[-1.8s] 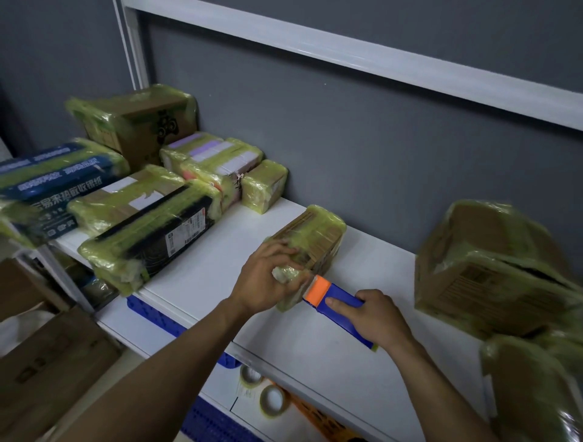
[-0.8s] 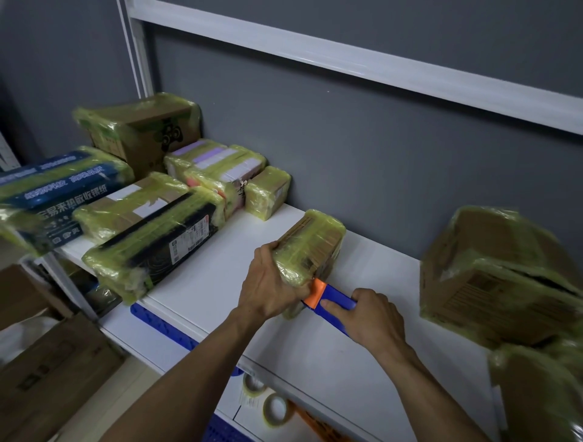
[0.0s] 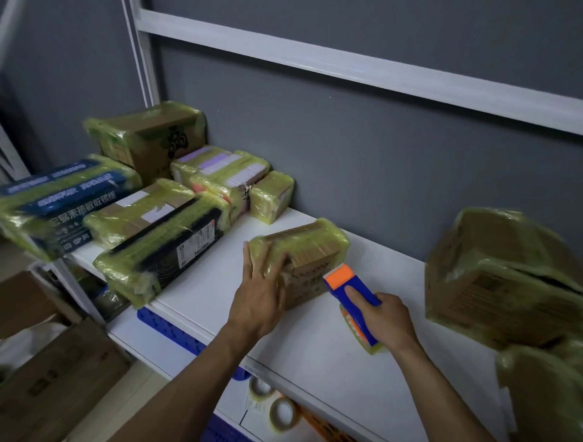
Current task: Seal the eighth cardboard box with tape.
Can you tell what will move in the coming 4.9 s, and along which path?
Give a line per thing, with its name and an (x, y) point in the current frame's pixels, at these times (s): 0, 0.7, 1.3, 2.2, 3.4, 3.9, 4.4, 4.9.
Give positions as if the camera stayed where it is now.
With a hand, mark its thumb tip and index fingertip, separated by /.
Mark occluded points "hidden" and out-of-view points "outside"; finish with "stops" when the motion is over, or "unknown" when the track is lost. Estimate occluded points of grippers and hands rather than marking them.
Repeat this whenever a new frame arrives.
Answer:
blue and orange tape dispenser: (353, 303) (354, 293) (353, 301) (333, 310) (336, 284) (330, 283) (332, 283) (334, 281)
small oblong taped cardboard box: (301, 260) (284, 268) (306, 262) (308, 255) stops
left hand: (289, 282)/(285, 252) (279, 260)/(280, 254) (313, 292)/(303, 258) (294, 277)/(306, 286) (253, 263)/(257, 263) (270, 271)/(276, 274) (279, 268)/(285, 267) (292, 284)/(299, 257)
right hand: (349, 291)/(360, 310) (358, 278)/(359, 288) (356, 289)/(355, 301) (335, 307)/(338, 313) (324, 287)/(356, 282) (316, 282)/(350, 278) stops

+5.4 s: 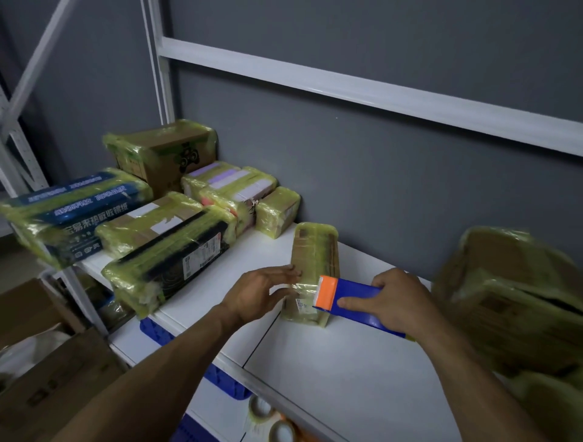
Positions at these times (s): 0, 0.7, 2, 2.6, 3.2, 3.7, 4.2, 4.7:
blue and orange tape dispenser: (352, 302) (354, 301) (357, 324) (354, 324) (363, 328) (371, 339) (365, 338) (356, 326)
small oblong taped cardboard box: (312, 270) (314, 269) (316, 272) (323, 273) (325, 274) (324, 275) (327, 275) (331, 271)
left hand: (295, 291)/(300, 276) (295, 300)/(310, 284) (311, 298)/(311, 287) (304, 291)/(315, 285) (316, 307)/(320, 290) (311, 300)/(318, 289) (325, 308)/(320, 290) (334, 300)/(319, 272)
right hand: (337, 302)/(369, 298) (337, 300)/(368, 300) (348, 320)/(371, 330) (349, 320)/(364, 334) (351, 335)/(374, 341) (363, 347)/(376, 331) (350, 340)/(366, 344) (336, 328)/(357, 330)

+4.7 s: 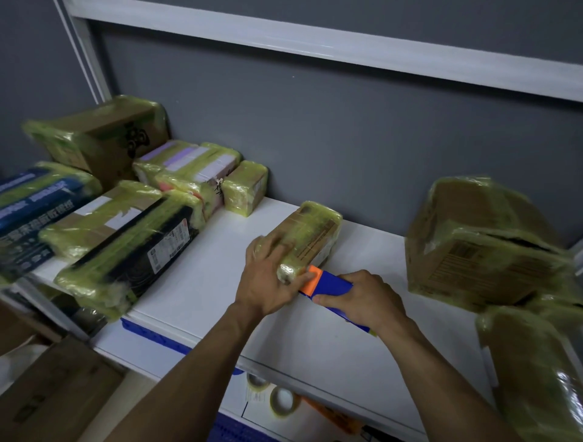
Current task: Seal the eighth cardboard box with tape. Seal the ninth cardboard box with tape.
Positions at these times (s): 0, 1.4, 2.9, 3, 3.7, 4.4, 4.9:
blue and orange tape dispenser: (333, 292) (302, 278) (533, 300) (542, 307) (430, 264) (371, 195) (329, 177)
small oblong taped cardboard box: (303, 242) (217, 230) (213, 214) stops
large cardboard box with white label: (483, 244) (483, 244) (572, 231) (571, 237) (397, 247) (343, 265) (338, 275)
left hand: (309, 270)/(291, 245) (228, 257)/(205, 226) (464, 242)/(471, 215) (465, 239)/(472, 221) (296, 212)/(316, 202) (277, 218)/(292, 199) (282, 223)/(283, 213)
right hand: (314, 297)/(335, 295) (286, 273)/(306, 287) (529, 278)/(531, 309) (539, 284)/(540, 316) (435, 238)/(427, 266) (367, 166)/(371, 193) (319, 147)/(338, 183)

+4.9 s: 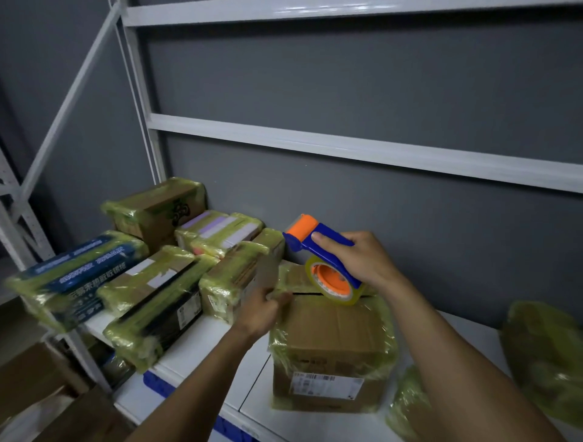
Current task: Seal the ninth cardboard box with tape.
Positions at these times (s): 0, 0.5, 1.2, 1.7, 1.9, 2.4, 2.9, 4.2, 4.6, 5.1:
blue and orange tape dispenser: (323, 257) (333, 274) (335, 282) (336, 282) (333, 275) (332, 277) (325, 286) (311, 289) (307, 288) (322, 286)
large cardboard box with white label: (332, 341) (338, 345) (338, 345) (338, 345) (338, 345) (338, 345) (338, 345) (313, 351) (304, 351) (306, 351)
left hand: (290, 291)/(291, 282) (288, 284)/(286, 271) (291, 261)/(302, 271) (290, 271)/(293, 269) (285, 261)/(286, 259) (234, 280)/(239, 278) (256, 306)/(250, 307) (262, 304)/(267, 278) (250, 302)/(268, 288) (251, 301)/(266, 281)
right hand: (314, 235)/(332, 261) (325, 251)/(343, 273) (327, 269)/(336, 276) (331, 268)/(339, 274) (325, 257)/(340, 273) (310, 262)/(333, 267) (304, 276)/(339, 277) (300, 284)/(301, 267) (302, 281)/(303, 265) (319, 279)/(316, 264)

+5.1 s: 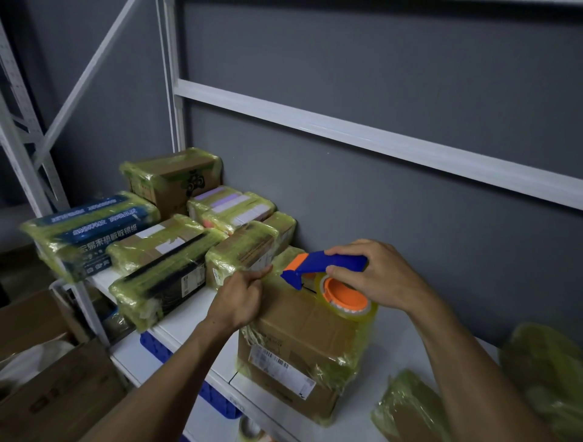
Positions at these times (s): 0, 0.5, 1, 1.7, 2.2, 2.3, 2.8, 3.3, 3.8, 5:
blue and orange tape dispenser: (330, 276) (328, 285) (329, 277) (344, 282) (344, 281) (345, 281) (369, 284) (368, 295) (361, 294) (369, 310)
large cardboard box with white label: (303, 337) (303, 338) (303, 333) (303, 327) (303, 326) (303, 327) (303, 322) (307, 317) (309, 309) (309, 305)
left hand: (255, 279)/(273, 263) (280, 293)/(289, 266) (299, 295)/(290, 265) (299, 284)/(293, 259) (305, 292)/(298, 265) (305, 292)/(300, 266) (294, 279)/(295, 262) (299, 286)/(312, 264) (309, 280)/(317, 267) (303, 278)/(320, 267)
right hand: (328, 268)/(326, 252) (320, 274)/(316, 260) (330, 265)/(332, 251) (337, 267)/(341, 252) (342, 266)/(352, 254) (347, 266)/(352, 253) (367, 269)/(372, 255) (367, 281)/(372, 268) (362, 279)/(368, 265) (371, 298)/(375, 281)

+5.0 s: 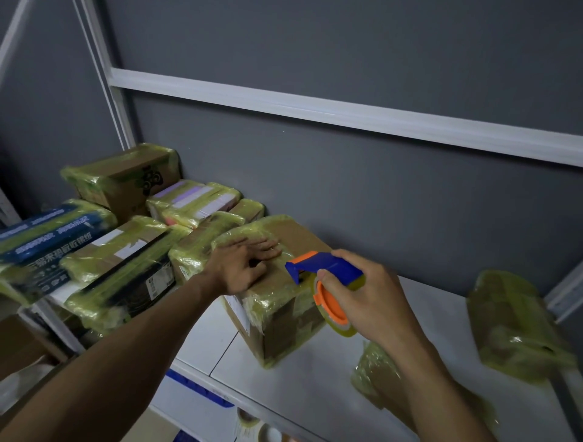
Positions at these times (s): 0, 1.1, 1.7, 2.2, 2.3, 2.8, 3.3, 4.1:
blue and orange tape dispenser: (326, 283) (351, 318) (339, 329) (341, 341) (346, 355) (345, 369) (341, 375) (350, 384)
large cardboard box with white label: (272, 287) (278, 292) (285, 291) (286, 289) (286, 291) (286, 291) (284, 290) (287, 284)
left hand: (264, 262)/(282, 248) (281, 272)/(298, 259) (295, 288)/(312, 264) (300, 278)/(310, 262) (301, 278)/(309, 261) (323, 296)/(305, 263) (317, 287)/(304, 261) (313, 290)/(301, 265)
right hand: (326, 271)/(330, 254) (347, 313)/(357, 293) (332, 336)/(336, 287) (333, 353)/(348, 302) (339, 366)/(354, 314) (338, 386)/(352, 331) (337, 393)/(345, 340) (345, 398)/(351, 347)

